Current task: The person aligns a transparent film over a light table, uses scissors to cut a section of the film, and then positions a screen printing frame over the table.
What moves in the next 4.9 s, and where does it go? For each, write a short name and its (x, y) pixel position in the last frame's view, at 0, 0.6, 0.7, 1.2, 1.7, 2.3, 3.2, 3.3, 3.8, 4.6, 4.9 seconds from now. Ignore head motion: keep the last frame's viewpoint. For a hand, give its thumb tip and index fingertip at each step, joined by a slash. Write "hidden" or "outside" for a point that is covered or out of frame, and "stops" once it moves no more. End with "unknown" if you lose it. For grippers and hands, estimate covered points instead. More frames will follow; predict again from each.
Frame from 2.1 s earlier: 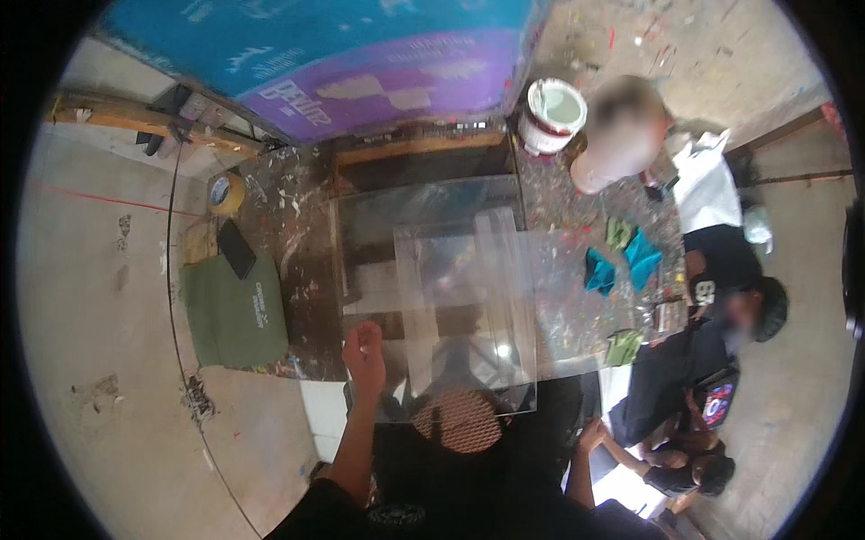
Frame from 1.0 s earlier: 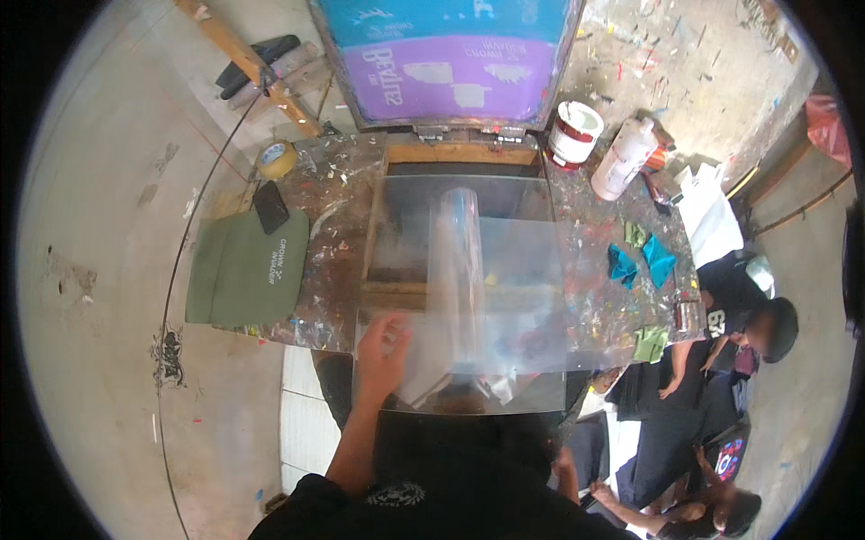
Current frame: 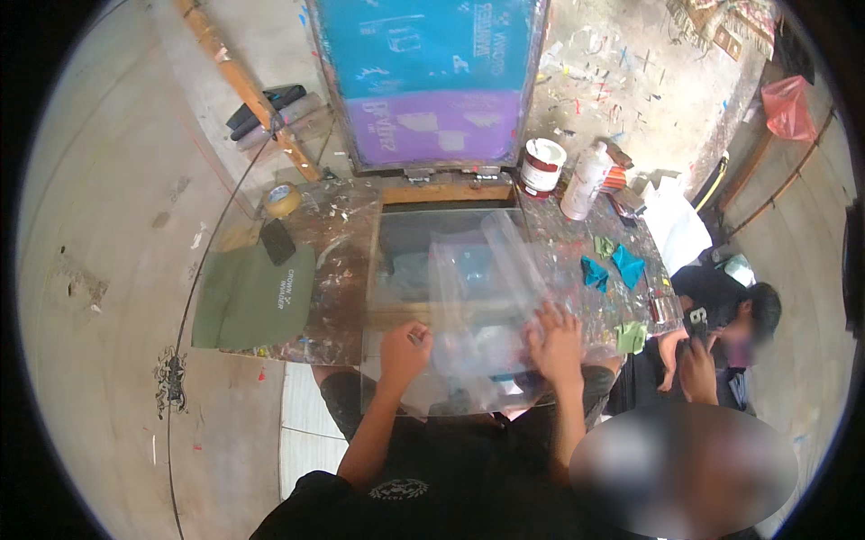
transparent plastic film: (489, 300) (493, 301) (493, 303) (479, 307) (486, 311) (488, 304) (475, 300) (477, 299) (493, 307) (506, 311) (507, 312)
left hand: (430, 334)/(425, 334) (443, 327)/(433, 320) (435, 330)/(428, 320) (421, 333)/(412, 324) (411, 331)/(404, 325) (403, 322)/(401, 324) (418, 322)/(413, 320) (422, 324)/(416, 321) (419, 330)/(413, 325) (422, 343)/(428, 311) (441, 355)/(428, 309)
right hand: (532, 328)/(539, 310) (551, 308)/(577, 286) (562, 305)/(580, 294) (507, 332)/(516, 304) (557, 314)/(571, 301) (578, 317)/(593, 301) (500, 340)/(526, 311) (507, 337)/(534, 308) (585, 312)/(596, 326) (603, 331)/(613, 312) (595, 337)/(601, 317)

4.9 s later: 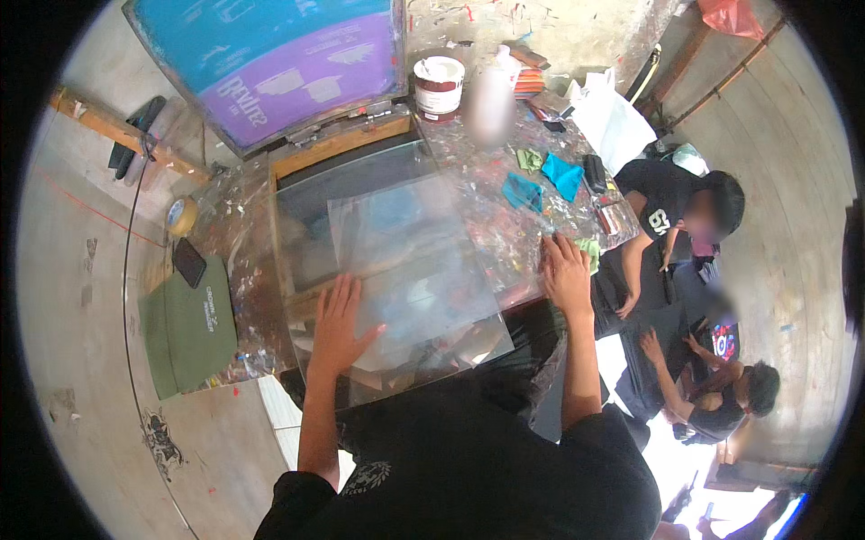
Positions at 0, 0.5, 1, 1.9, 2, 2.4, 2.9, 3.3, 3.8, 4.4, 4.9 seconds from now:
transparent plastic film: (439, 259) (441, 254) (436, 251) (437, 251) (434, 254) (441, 244) (438, 243) (431, 258) (432, 254) (434, 257) (444, 243)
left hand: (383, 326)/(354, 281) (381, 327)/(355, 281) (383, 327)/(357, 282) (365, 287)/(352, 270) (363, 292)/(354, 278) (485, 246)/(481, 231) (580, 276)/(578, 241) (351, 321)/(353, 308) (349, 321)/(349, 301) (406, 290)/(403, 271) (529, 280)/(530, 245)

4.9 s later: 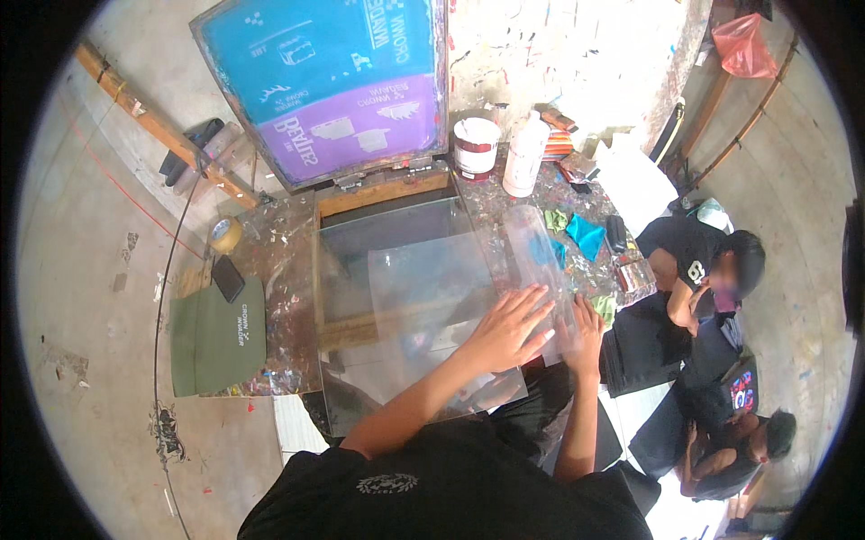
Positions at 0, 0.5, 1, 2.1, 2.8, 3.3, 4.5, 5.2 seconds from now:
left hand: (547, 333)/(550, 301) (424, 350)/(425, 334) (373, 351)/(378, 334) (535, 356)/(543, 321) (503, 364)/(509, 330) (462, 342)/(454, 331) (445, 325)/(439, 310) (393, 345)/(382, 346)

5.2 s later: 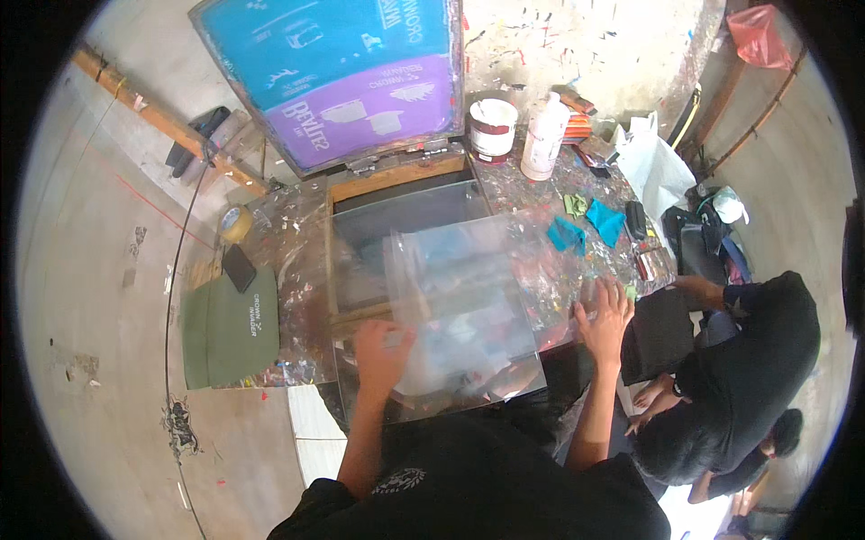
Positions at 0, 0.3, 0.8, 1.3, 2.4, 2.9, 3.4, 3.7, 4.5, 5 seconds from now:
transparent plastic film: (481, 294) (487, 290) (487, 295) (481, 294) (484, 291) (479, 290) (459, 300) (429, 298) (429, 291) (443, 295)
left hand: (409, 332)/(398, 333) (410, 331)/(399, 333) (407, 332)/(398, 297) (418, 333)/(399, 299) unknown
right hand: (584, 303)/(601, 282) (592, 293)/(603, 276) (596, 296)/(603, 277) (571, 295)/(599, 283) (568, 293)/(604, 280) (582, 294)/(610, 276) (572, 274)/(572, 282) (531, 257)/(540, 243) (484, 218)/(496, 199) (535, 238)/(542, 221)

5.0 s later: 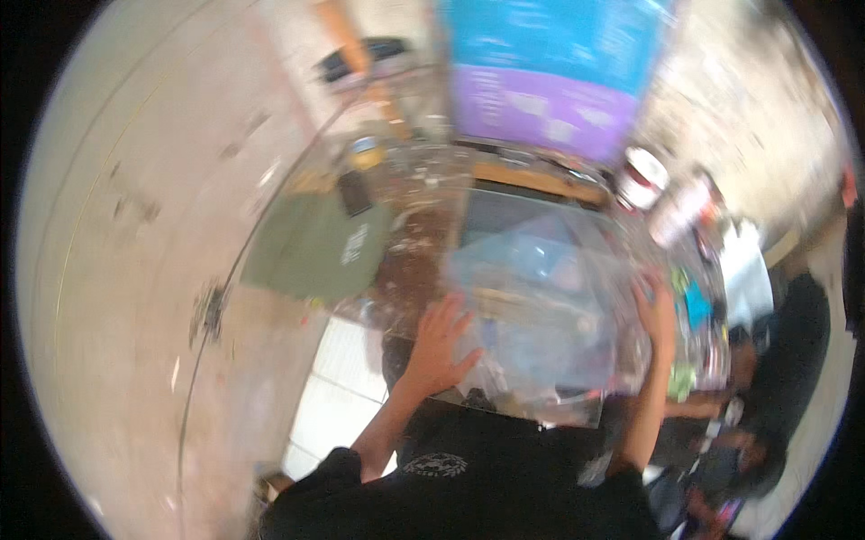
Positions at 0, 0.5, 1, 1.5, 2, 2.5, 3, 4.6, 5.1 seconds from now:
transparent plastic film: (541, 304) (558, 303) (549, 312) (578, 328) (560, 311) (568, 306) (552, 298) (555, 311) (542, 296)
red-handled scissors: hidden hidden hidden hidden hidden hidden hidden (405, 251) (443, 246)
left hand: (472, 351)/(467, 313) (258, 292)/(243, 292) (256, 248)/(253, 252) (241, 248)/(246, 249) (244, 253)/(250, 248) (250, 255)/(250, 254) (234, 253)/(233, 252) (424, 287)/(417, 289) (469, 287)/(451, 283)
right hand: (632, 286)/(642, 274) (635, 298)/(645, 281) (663, 307)/(664, 304) (685, 331)/(686, 327) (665, 307)/(664, 303) (657, 311)/(657, 307) (651, 308)/(647, 307) (633, 362)/(646, 336) (605, 299)/(623, 273)

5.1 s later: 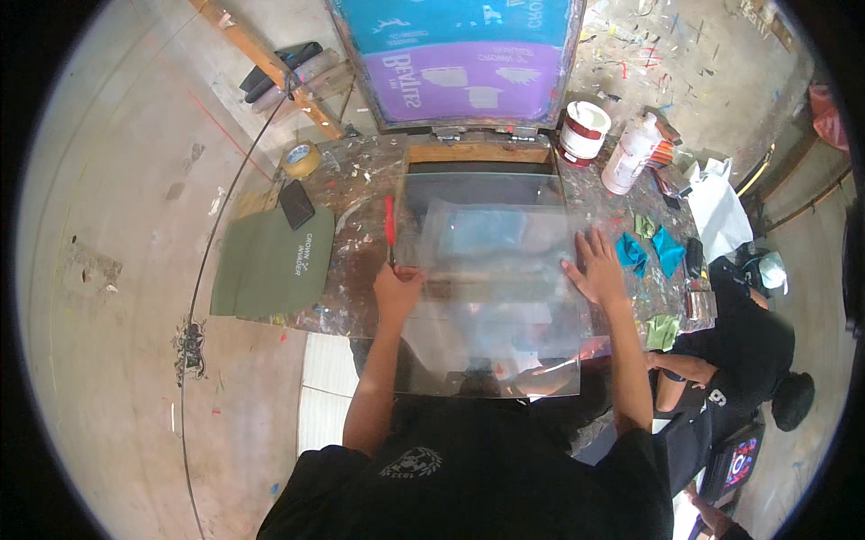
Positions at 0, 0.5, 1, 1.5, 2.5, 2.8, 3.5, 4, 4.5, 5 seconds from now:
transparent plastic film: (500, 270) (502, 278) (511, 285) (516, 288) (512, 285) (505, 283) (514, 286) (514, 286) (513, 274) (503, 282)
red-handled scissors: (391, 236) (441, 236) (440, 250) (439, 252) (423, 241) (413, 235) (401, 225) (516, 292) (549, 329) (583, 275)
left hand: (423, 272)/(405, 272) (422, 269)/(420, 246) (433, 270)/(419, 244) (433, 270)/(419, 243) (409, 259)/(407, 239) (407, 253)/(402, 241) (396, 247)/(390, 249) (484, 305)/(481, 288) (518, 344)/(511, 325) (449, 301)/(435, 258)
right hand: (568, 263)/(584, 233) (571, 268)/(592, 234) (584, 292)/(595, 239) (612, 325)/(609, 259) (606, 319)/(606, 259) (605, 295)/(609, 250) (594, 280)/(603, 238) (597, 268)/(603, 239) (570, 342)/(569, 318) (582, 295)/(599, 282)

